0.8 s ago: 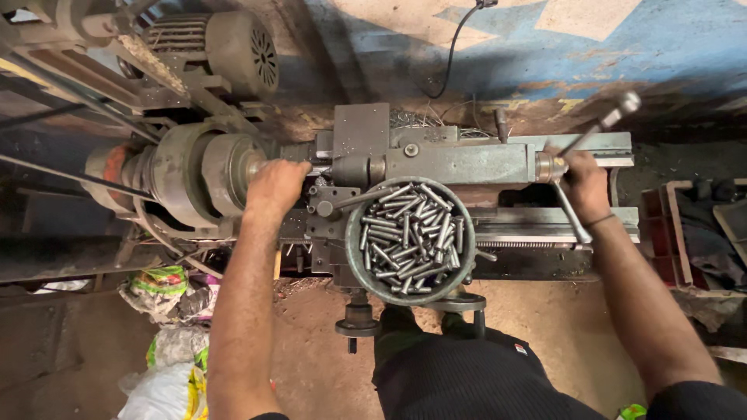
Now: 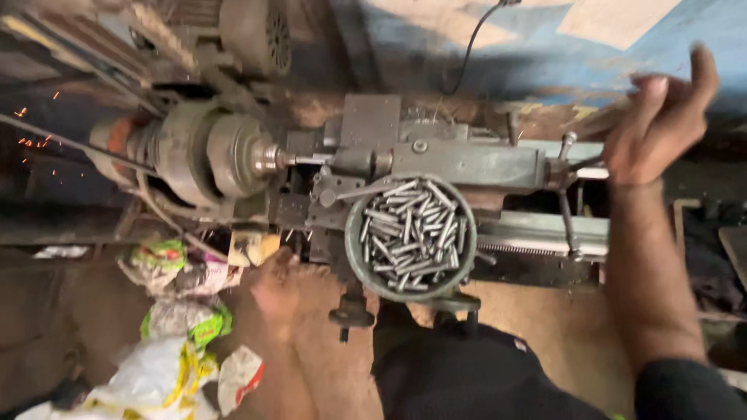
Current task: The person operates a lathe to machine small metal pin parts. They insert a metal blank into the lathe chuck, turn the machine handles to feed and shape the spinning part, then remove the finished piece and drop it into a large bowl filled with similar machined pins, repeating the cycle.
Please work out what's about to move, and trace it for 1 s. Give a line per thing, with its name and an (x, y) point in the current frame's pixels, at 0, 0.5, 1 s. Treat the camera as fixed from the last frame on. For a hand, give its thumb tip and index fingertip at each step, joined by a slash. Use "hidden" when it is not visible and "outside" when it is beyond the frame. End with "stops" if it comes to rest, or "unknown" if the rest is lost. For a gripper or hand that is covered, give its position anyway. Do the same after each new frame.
left hand: (290, 263)/(283, 249) (341, 313)/(349, 316) (337, 324)/(341, 301)
right hand: (656, 101)/(687, 74) (613, 101)/(624, 100) (608, 104)/(620, 100)

